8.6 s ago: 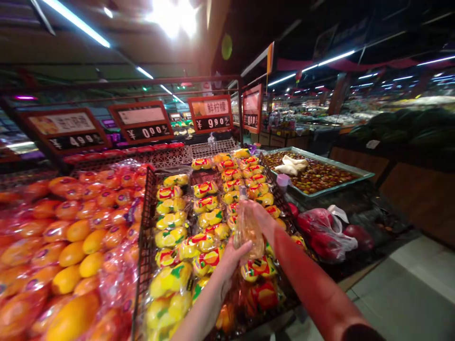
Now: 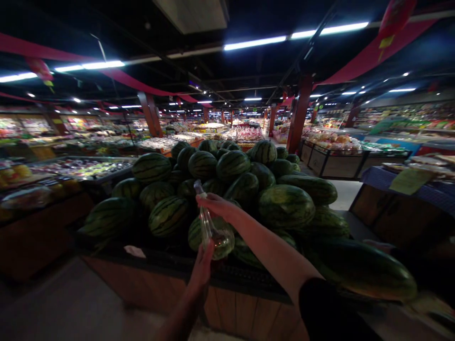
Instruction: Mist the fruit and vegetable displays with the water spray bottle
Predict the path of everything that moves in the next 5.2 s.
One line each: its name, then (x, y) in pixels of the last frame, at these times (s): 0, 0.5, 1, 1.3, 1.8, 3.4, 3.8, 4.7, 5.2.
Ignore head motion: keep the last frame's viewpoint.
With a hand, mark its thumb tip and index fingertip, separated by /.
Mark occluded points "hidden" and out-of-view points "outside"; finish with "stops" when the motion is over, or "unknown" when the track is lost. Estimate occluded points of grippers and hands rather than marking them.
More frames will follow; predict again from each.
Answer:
clear water spray bottle: (215, 227) (250, 197) (329, 201) (318, 198) (240, 185) (106, 276) (145, 261) (152, 246) (76, 261)
left hand: (210, 237)/(215, 236) (245, 201)/(247, 207) unknown

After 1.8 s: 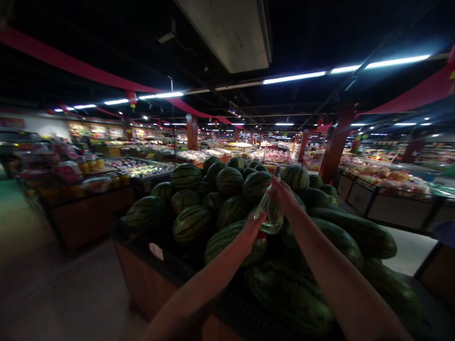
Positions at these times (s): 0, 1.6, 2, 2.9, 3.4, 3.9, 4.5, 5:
clear water spray bottle: (270, 207) (137, 263) (168, 260) (175, 247) (117, 242) (136, 223) (176, 218) (149, 209)
right hand: (269, 174)/(271, 181) (145, 231)/(151, 237) (179, 229)/(184, 235) (184, 226)/(191, 232) unknown

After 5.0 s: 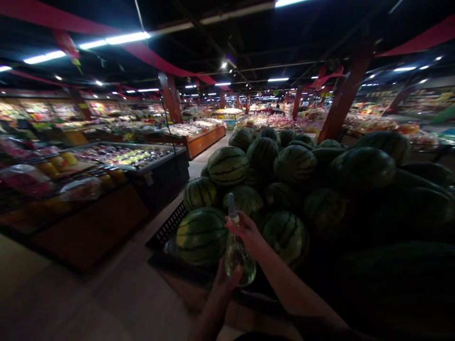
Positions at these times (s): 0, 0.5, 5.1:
clear water spray bottle: (238, 249) (210, 238) hidden
left hand: (238, 263)/(234, 252) (212, 246)/(207, 243) unknown
right hand: (227, 221)/(229, 221) (193, 212)/(202, 212) unknown

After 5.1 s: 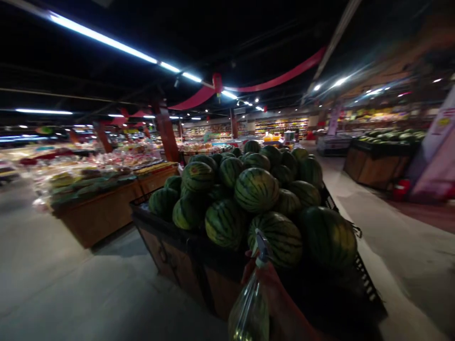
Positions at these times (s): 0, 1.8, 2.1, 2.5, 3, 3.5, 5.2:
clear water spray bottle: hidden (151, 255) (179, 242) (222, 240) (235, 244) (178, 213) (163, 229)

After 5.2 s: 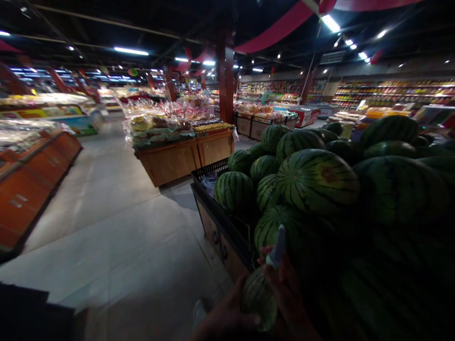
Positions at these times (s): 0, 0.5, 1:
clear water spray bottle: (263, 289) (186, 237) (202, 212)
left hand: (260, 326)/(260, 277) (174, 250)/(192, 236) (190, 227)/(209, 211)

